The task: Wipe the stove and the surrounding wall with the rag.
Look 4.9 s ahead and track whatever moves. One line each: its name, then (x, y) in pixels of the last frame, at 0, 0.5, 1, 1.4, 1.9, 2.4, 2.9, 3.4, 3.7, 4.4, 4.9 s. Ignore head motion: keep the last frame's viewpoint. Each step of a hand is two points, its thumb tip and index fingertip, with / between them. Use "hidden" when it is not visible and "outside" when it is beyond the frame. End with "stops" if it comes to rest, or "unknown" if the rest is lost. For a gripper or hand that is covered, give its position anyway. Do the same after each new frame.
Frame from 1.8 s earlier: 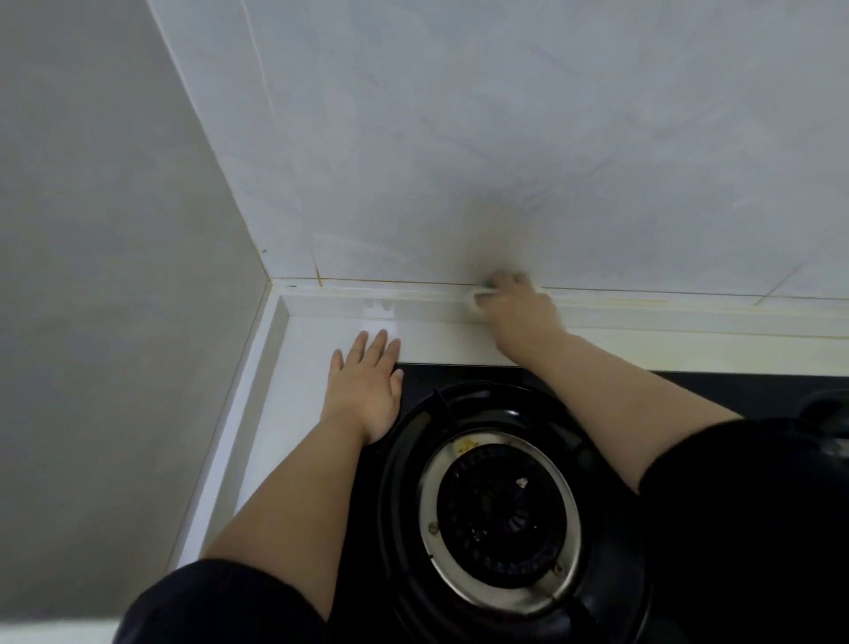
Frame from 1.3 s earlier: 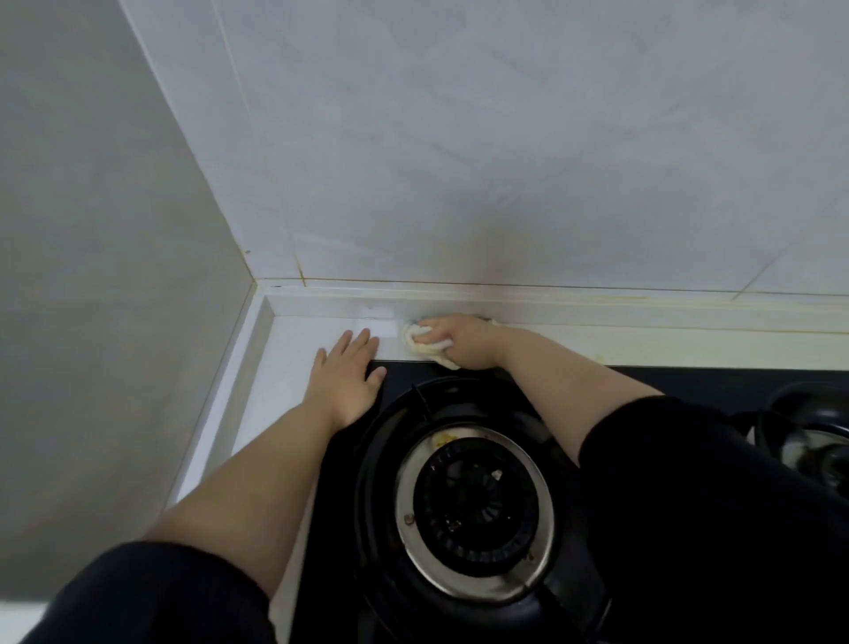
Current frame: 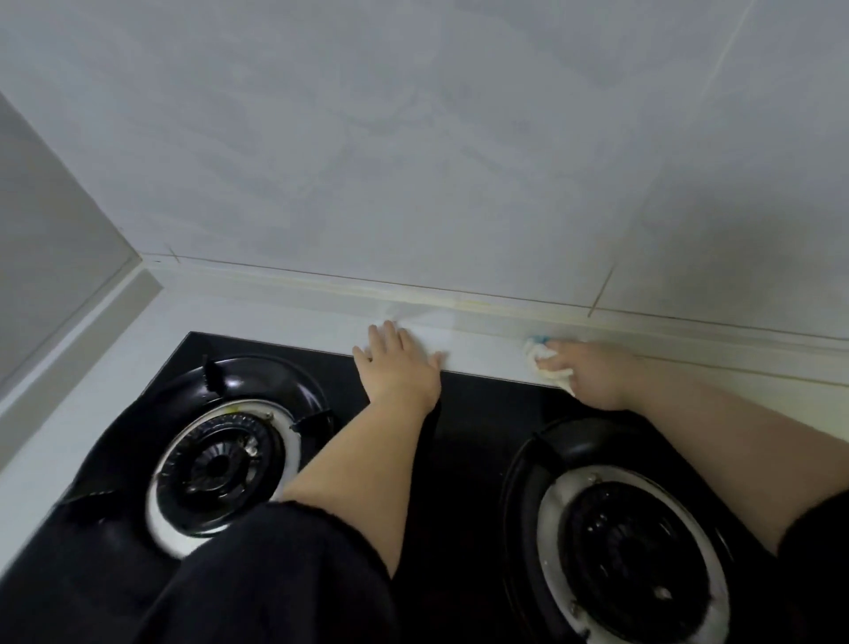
white rag with teal trim: (547, 361) (402, 297) (501, 310) (511, 312) (475, 345) (523, 346) (580, 385) (583, 368) (700, 384) (717, 390) (582, 325)
left hand: (431, 350)/(395, 324) (393, 360)/(380, 333) (386, 376)/(389, 341) (417, 356)/(403, 335) (424, 357)/(410, 327) (424, 361)/(421, 332) (427, 361)/(419, 333) (509, 381)/(506, 348) (533, 386)/(535, 349) stops
right hand: (570, 379)/(532, 371) (416, 310)/(405, 294) (516, 322)/(508, 310) (525, 328)/(505, 315) (486, 368)/(449, 353) (508, 375)/(474, 354) (584, 391)/(563, 400) (597, 385)/(556, 360) (715, 407)/(670, 369) (753, 417)/(708, 408) (599, 348)/(571, 327)

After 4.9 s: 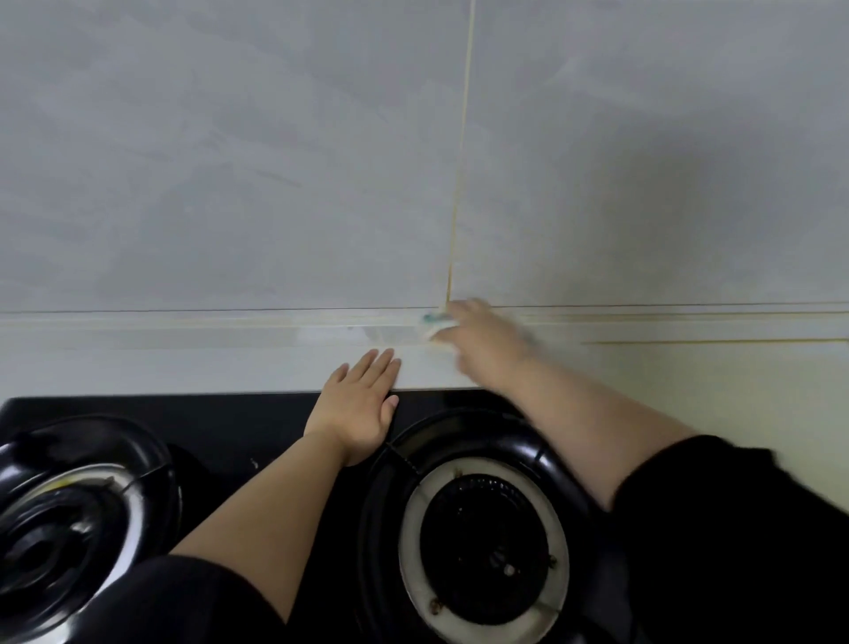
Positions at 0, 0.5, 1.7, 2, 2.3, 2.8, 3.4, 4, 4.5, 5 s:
white rag with teal trim: (439, 325) (421, 327) (690, 348) (606, 317) (598, 315) (659, 320) (658, 318) (630, 353) (650, 381) (772, 352)
left hand: (393, 394)/(399, 352) (393, 390)/(397, 351) (555, 382)/(526, 370) (604, 380)/(541, 369) (564, 412)/(533, 352) (548, 415)/(515, 379) (535, 382)/(518, 355) (499, 372)/(500, 353) (554, 386)/(547, 366) (649, 386)/(623, 348)
right hand: (456, 346)/(431, 328) (443, 334)/(422, 320) (692, 371)/(656, 345) (621, 345)/(600, 314) (611, 341)/(585, 314) (678, 347)/(646, 319) (675, 342)/(642, 315) (636, 376)/(593, 353) (636, 418)/(595, 389) (746, 369)/(727, 340)

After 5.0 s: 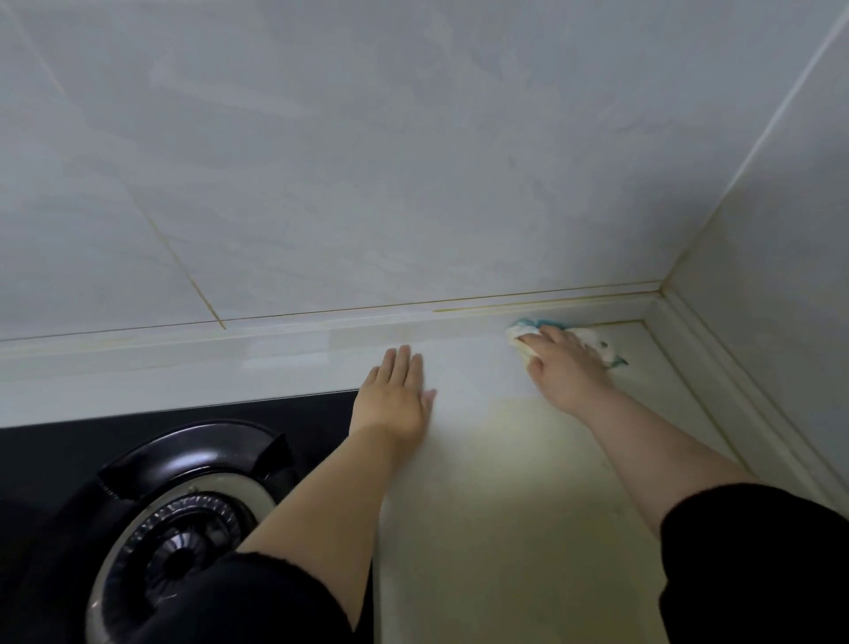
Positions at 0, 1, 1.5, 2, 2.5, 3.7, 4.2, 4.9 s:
white rag with teal trim: (557, 339) (447, 312) (613, 303) (650, 289) (668, 283) (673, 283) (530, 303) (551, 331)
left hand: (429, 383)/(414, 347) (429, 383)/(419, 345) (492, 373)/(493, 339) (492, 373)/(500, 337) (491, 373)/(501, 334) (493, 372)/(501, 338) stops
right hand: (534, 358)/(523, 331) (454, 333)/(435, 307) (615, 321)/(613, 301) (629, 307)/(645, 296) (634, 303)/(658, 294) (658, 309)/(673, 292) (527, 327)/(526, 307) (551, 355)/(524, 332)

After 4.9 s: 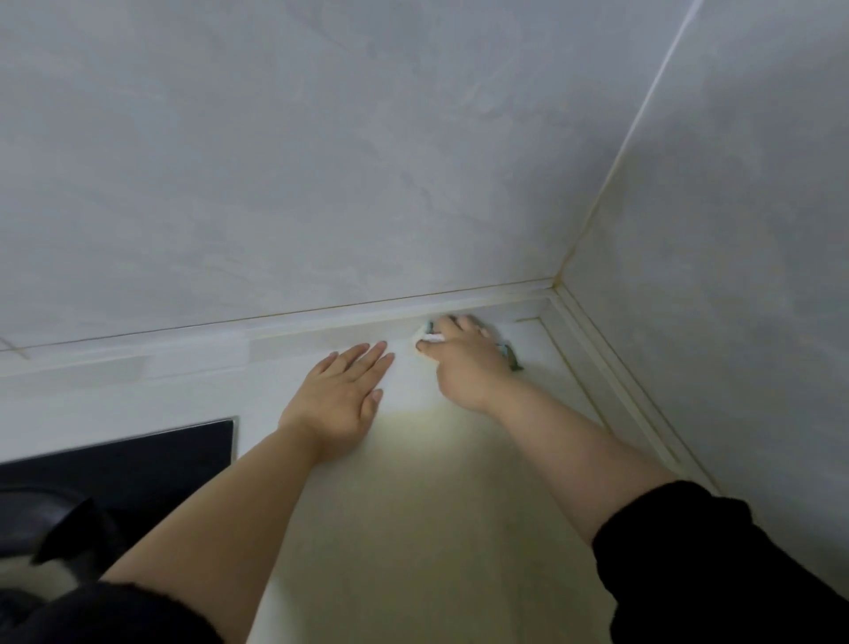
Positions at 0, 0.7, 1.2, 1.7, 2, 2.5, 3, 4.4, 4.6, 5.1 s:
white rag with teal trim: (444, 335) (579, 347) (618, 405) (573, 352) (548, 328) (636, 418) (596, 322) (462, 355) (403, 416) (382, 434)
left hand: (379, 387)/(391, 349) (374, 388)/(391, 344) (372, 387)/(391, 343) (374, 387)/(393, 345) (375, 387)/(389, 350) (388, 386)/(391, 358) (467, 373)/(470, 343) (264, 449)/(261, 403) stops
right hand: (445, 361)/(418, 336) (527, 340)/(540, 308) (556, 394)/(567, 379) (513, 338)/(533, 312) (512, 346)/(513, 314) (572, 419)/(577, 406) (546, 311)/(555, 290) (436, 393)/(417, 355) (408, 457)/(369, 426) (382, 487)/(340, 460)

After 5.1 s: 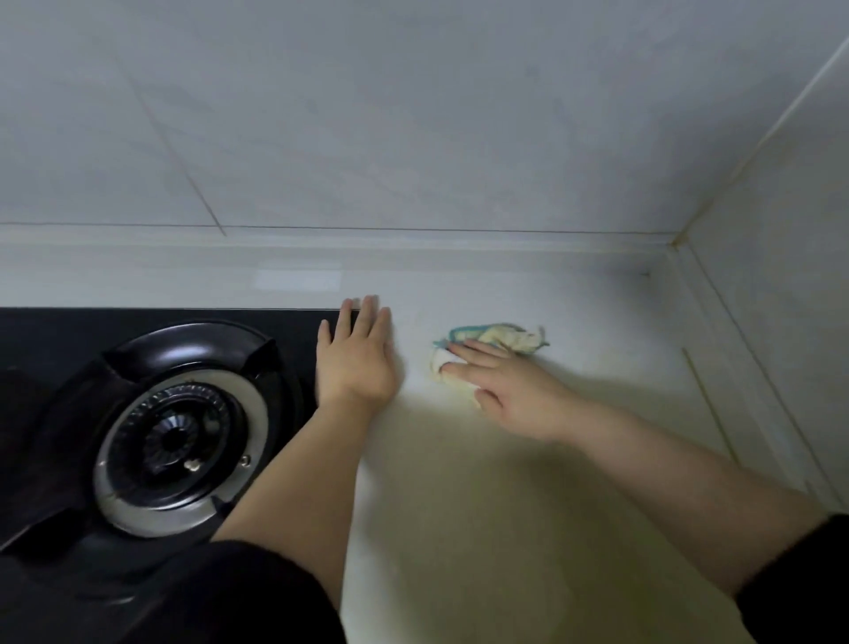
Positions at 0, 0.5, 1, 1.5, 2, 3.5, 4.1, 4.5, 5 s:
white rag with teal trim: (483, 345) (436, 339) (409, 336) (402, 396) (415, 432) (523, 400) (543, 434) (628, 325) (697, 423)
left hand: (382, 341)/(382, 303) (358, 364)/(349, 323) (351, 470)/(336, 407) outside/(310, 539) (309, 633)/(300, 544) (454, 434)/(443, 378) (444, 430)/(442, 379) (495, 407)/(486, 355) (563, 399)/(554, 352)
right hand: (478, 386)/(442, 361) (438, 376)/(396, 358) (390, 370)/(362, 341) (375, 435)/(355, 395) (396, 468)/(362, 437) (506, 443)/(480, 394) (529, 476)/(497, 425) (610, 351)/(628, 323) (684, 462)/(701, 421)

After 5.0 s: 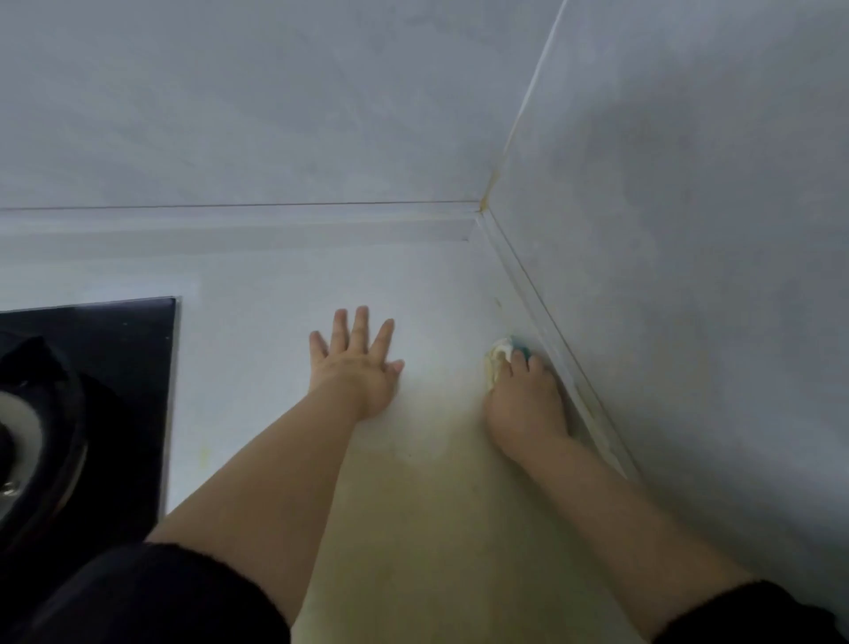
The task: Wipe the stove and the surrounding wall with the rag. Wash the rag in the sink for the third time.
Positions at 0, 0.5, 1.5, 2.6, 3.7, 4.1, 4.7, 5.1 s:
white rag with teal trim: (505, 355) (481, 303) (281, 416) hidden hidden hidden hidden hidden
left hand: (397, 354)/(387, 314) (396, 354)/(387, 315) (200, 352)/(225, 319) unknown
right hand: (499, 388)/(510, 353) (477, 329)/(488, 300) (308, 379)/(254, 376) unknown

